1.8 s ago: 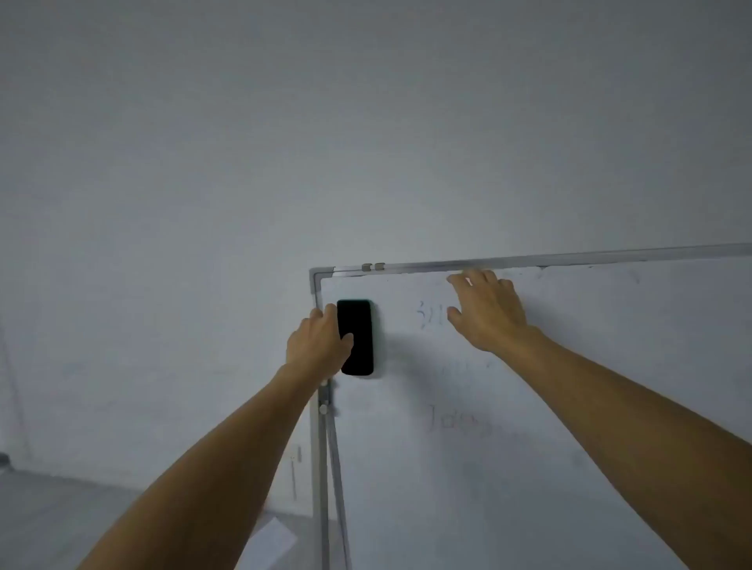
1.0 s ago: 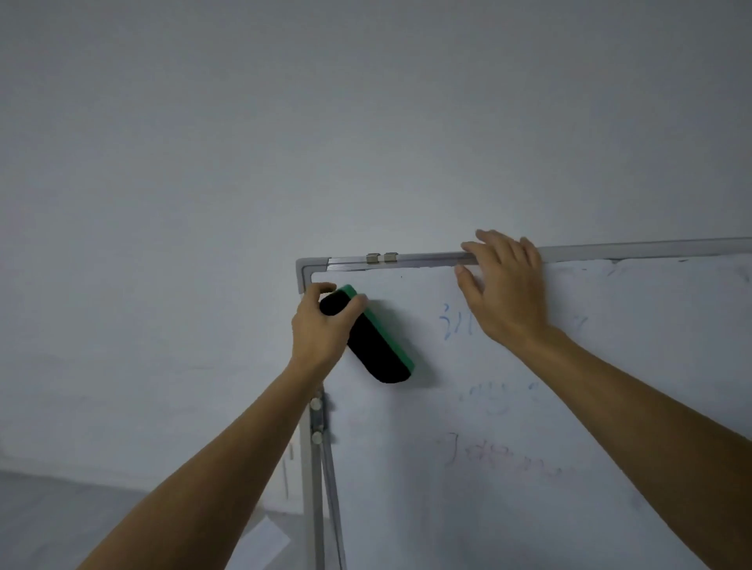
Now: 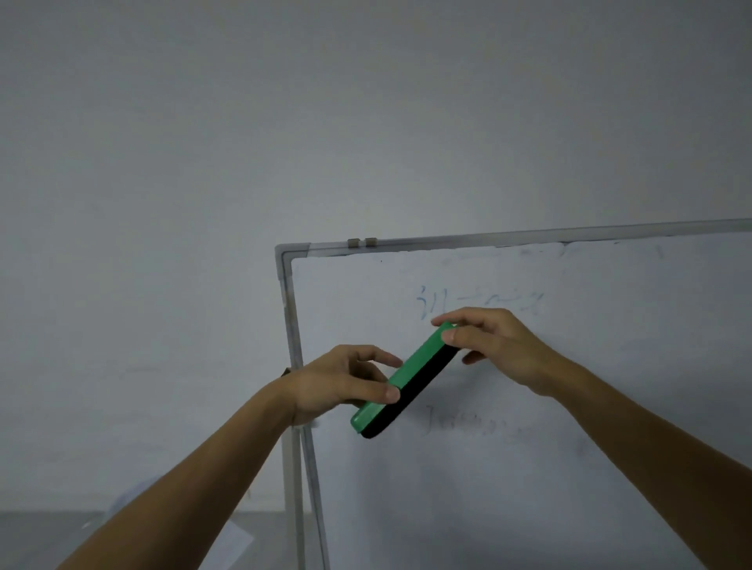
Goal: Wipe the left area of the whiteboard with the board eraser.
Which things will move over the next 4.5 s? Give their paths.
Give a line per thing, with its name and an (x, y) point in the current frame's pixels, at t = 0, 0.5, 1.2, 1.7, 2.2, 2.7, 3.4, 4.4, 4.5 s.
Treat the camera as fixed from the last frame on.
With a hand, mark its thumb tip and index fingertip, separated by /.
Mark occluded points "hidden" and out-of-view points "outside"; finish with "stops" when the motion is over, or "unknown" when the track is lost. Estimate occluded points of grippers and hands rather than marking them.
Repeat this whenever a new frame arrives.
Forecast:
green and black board eraser: (407, 380) (390, 312) (411, 362) (408, 339) (401, 299) (388, 281) (425, 350) (426, 335) (415, 285)
left hand: (395, 397)/(401, 370) (387, 348)/(372, 297) (396, 385)/(408, 338) (392, 360)/(400, 312) (392, 331)/(383, 280) (384, 315)/(366, 266) (406, 376)/(420, 327) (408, 360)/(418, 308) (404, 320)/(395, 266)
right hand: (436, 335)/(430, 327) (531, 208)/(533, 227) (534, 213)/(548, 243) (537, 212)/(548, 242) stops

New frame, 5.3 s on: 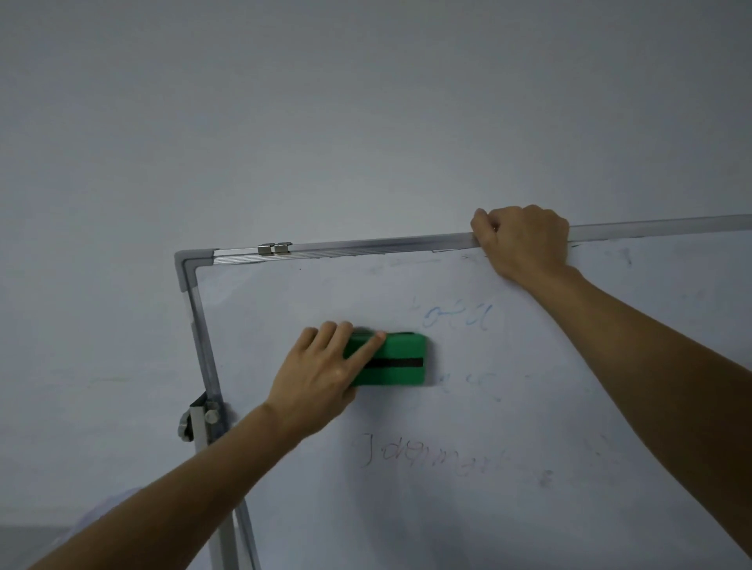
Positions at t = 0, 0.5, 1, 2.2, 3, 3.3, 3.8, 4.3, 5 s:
green and black board eraser: (380, 360) (387, 335) (390, 311) (433, 371) (402, 315) (491, 338) (463, 369) (423, 412) (356, 408)
left hand: (351, 382)/(372, 329) (358, 362)/(370, 305) (367, 345)/(368, 285) (400, 399)/(424, 345) (380, 348)/(386, 288) (457, 367)/(478, 311) (431, 391)/(456, 341) (390, 431)/(418, 385) (343, 443)/(339, 389)
right hand: (486, 206)/(503, 244) (486, 207)/(503, 244) (506, 197)/(518, 233) (567, 199)/(578, 238) (573, 200)/(584, 241) (565, 198)/(574, 240) (565, 200)/(575, 241) (569, 200)/(580, 242) (434, 222)/(451, 248)

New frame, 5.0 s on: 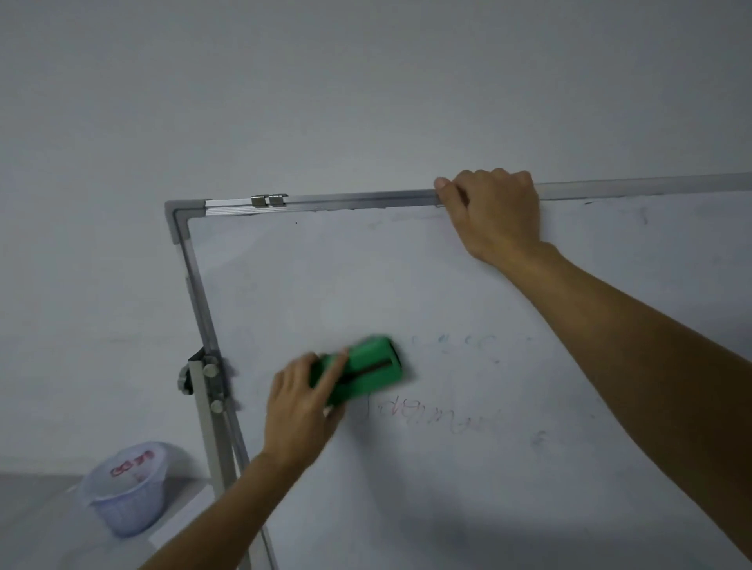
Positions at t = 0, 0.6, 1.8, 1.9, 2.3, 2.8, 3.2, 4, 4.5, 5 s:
green and black board eraser: (357, 370) (324, 359) (404, 374) (408, 404) (417, 341) (446, 309) (463, 277) (495, 384) (478, 324) (345, 356)
left hand: (343, 404)/(340, 351) (311, 387)/(305, 338) (380, 401)/(391, 351) (384, 429)/(404, 382) (393, 372)/(400, 321) (421, 338)/(427, 290) (435, 304)/(440, 255) (460, 397)/(493, 359) (447, 347)/(467, 301) (329, 382)/(326, 336)
right hand: (445, 175)/(461, 205) (443, 172)/(461, 203) (451, 171)/(468, 204) (453, 170)/(471, 205) (585, 155)/(592, 192) (608, 158)/(610, 195) (615, 156)/(613, 191) (616, 157)/(611, 196) (608, 157)/(604, 196) (610, 156)/(605, 195)

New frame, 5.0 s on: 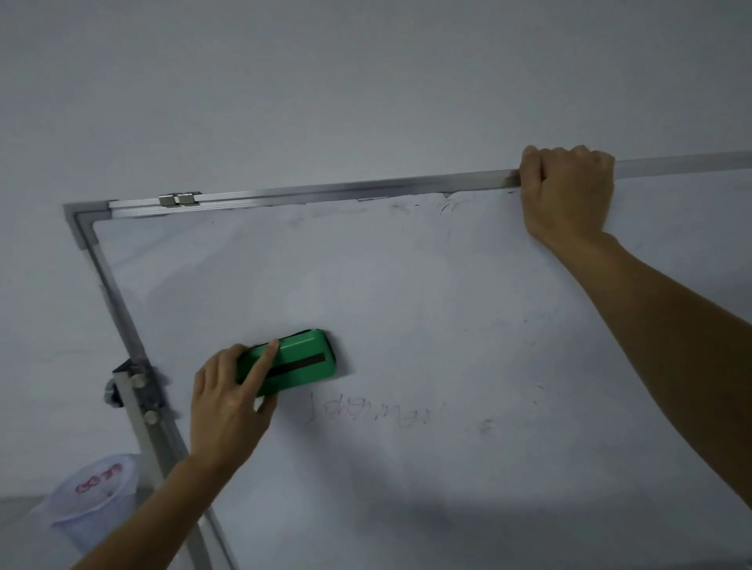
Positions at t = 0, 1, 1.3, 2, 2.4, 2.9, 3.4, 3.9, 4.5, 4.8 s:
green and black board eraser: (287, 363) (296, 410) (315, 423) (329, 447) (319, 420) (368, 401) (395, 371) (362, 383) (374, 376) (385, 462)
left hand: (272, 391)/(264, 343) (283, 442)/(275, 395) (300, 453)/(296, 405) (308, 473)/(321, 427) (292, 437)/(305, 398) (341, 419)/(353, 382) (375, 388)/(380, 352) (340, 402)/(347, 364) (356, 396)/(355, 358) (355, 483)/(379, 435)
right hand: (541, 143)/(542, 183) (405, 156)/(424, 193) (401, 158)/(420, 194) (408, 157)/(426, 193) (408, 157)/(423, 193) (415, 156)/(430, 193) (419, 157)/(431, 194) (433, 156)/(451, 188) (496, 146)/(501, 183) (499, 152)/(506, 183)

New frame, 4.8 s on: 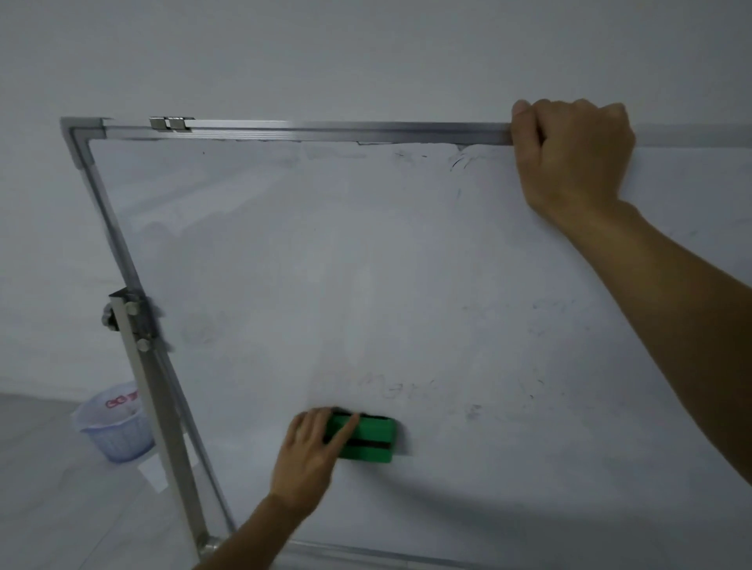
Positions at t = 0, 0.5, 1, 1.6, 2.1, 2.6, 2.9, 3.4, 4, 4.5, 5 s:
green and black board eraser: (358, 436) (409, 430) (420, 416) (406, 413) (455, 399) (298, 354) (385, 422) (451, 230) (504, 233) (480, 176) (514, 225)
left hand: (325, 451)/(355, 408) (376, 444)/(402, 407) (382, 429)/(411, 394) (371, 426)/(399, 390) (419, 410)/(447, 375) (286, 378)/(277, 330) (350, 432)/(380, 390) (426, 262)/(421, 214) (469, 260)/(482, 210) (443, 203)/(457, 153) (473, 243)/(495, 203)
right hand: (531, 93)/(538, 140) (539, 94)/(545, 144) (539, 96)/(545, 143) (545, 95)/(549, 144) (542, 96)/(545, 143) (535, 99)/(539, 142) (536, 97)/(540, 143) (718, 76)/(699, 127) outside/(736, 147) outside outside

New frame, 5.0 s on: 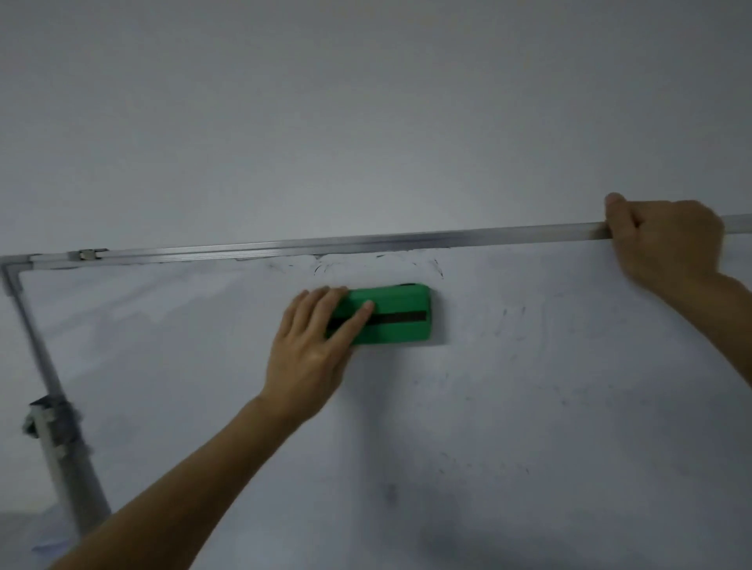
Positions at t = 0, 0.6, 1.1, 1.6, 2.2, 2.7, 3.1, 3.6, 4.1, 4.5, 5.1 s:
green and black board eraser: (378, 315) (344, 311) (426, 343) (495, 330) (501, 323) (381, 343) (516, 322) (495, 313) (508, 346) (453, 300) (392, 347)
left hand: (348, 333)/(357, 299) (325, 341)/(324, 299) (393, 362)/(414, 327) (455, 348)/(491, 312) (459, 337)/(493, 305) (360, 358)/(367, 327) (482, 344)/(502, 313) (459, 334)/(483, 300) (471, 375)/(498, 337) (428, 332)/(434, 290) (378, 376)/(373, 340)
right hand: (618, 194)/(625, 235) (632, 193)/(634, 236) (632, 195)/(632, 239) (626, 196)/(626, 240) (607, 198)/(606, 243) (629, 194)/(625, 242) (634, 194)/(637, 241) (625, 196)/(619, 241) (624, 194)/(620, 238) (627, 194)/(619, 238) (531, 203)/(551, 249)

